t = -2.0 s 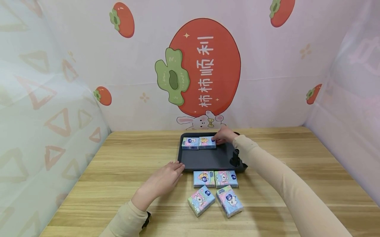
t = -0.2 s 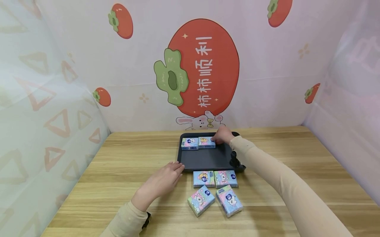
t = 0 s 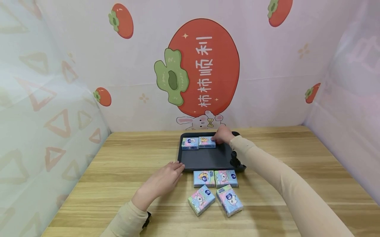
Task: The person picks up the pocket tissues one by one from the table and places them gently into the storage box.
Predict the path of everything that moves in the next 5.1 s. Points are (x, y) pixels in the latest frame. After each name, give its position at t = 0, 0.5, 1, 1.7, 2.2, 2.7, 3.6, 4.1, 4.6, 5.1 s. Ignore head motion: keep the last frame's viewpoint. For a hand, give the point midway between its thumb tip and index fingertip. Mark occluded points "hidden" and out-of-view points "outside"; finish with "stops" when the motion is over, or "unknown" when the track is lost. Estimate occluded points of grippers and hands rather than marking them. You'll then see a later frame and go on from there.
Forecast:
right hand: (210, 140) (213, 141) (216, 144) (220, 155) (222, 166) (225, 180) (232, 200) (231, 204) stops

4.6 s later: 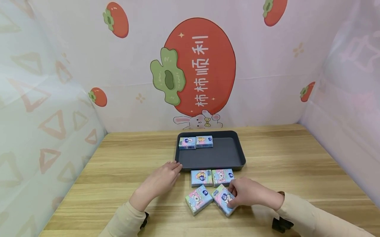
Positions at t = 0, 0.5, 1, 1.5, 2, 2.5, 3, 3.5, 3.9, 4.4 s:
blue pocket tissue pack with a white cartoon character: (225, 200) (225, 200) (226, 200) (228, 199) (229, 195) (230, 186) (228, 175) (227, 164) (227, 160) (227, 154)
right hand: (228, 202) (227, 201) (230, 204) (231, 202) (232, 196) (232, 184) (231, 175) (229, 162) (230, 156) (229, 151)

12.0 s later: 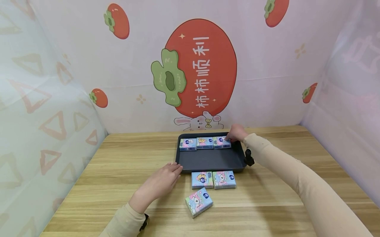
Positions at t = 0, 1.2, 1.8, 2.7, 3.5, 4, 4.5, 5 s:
right hand: (225, 140) (226, 135) (231, 132) (232, 141) (230, 155) (229, 164) (230, 172) (229, 177)

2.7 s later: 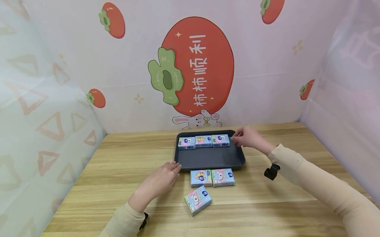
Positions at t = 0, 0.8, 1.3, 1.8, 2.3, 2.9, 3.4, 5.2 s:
right hand: (231, 139) (228, 153) (228, 162) (228, 170) (227, 175) (227, 177) stops

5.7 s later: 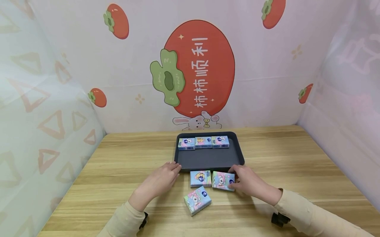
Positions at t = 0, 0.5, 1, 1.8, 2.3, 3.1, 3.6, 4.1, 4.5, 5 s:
blue pocket tissue pack with a pink cartoon character: (224, 181) (224, 181) (225, 182) (224, 181) (225, 180) (225, 174) (222, 169) (217, 162) (212, 158) (208, 156)
right hand: (226, 181) (228, 181) (228, 180) (228, 178) (227, 175) (227, 169) (225, 164) (220, 156) (215, 153) (209, 151)

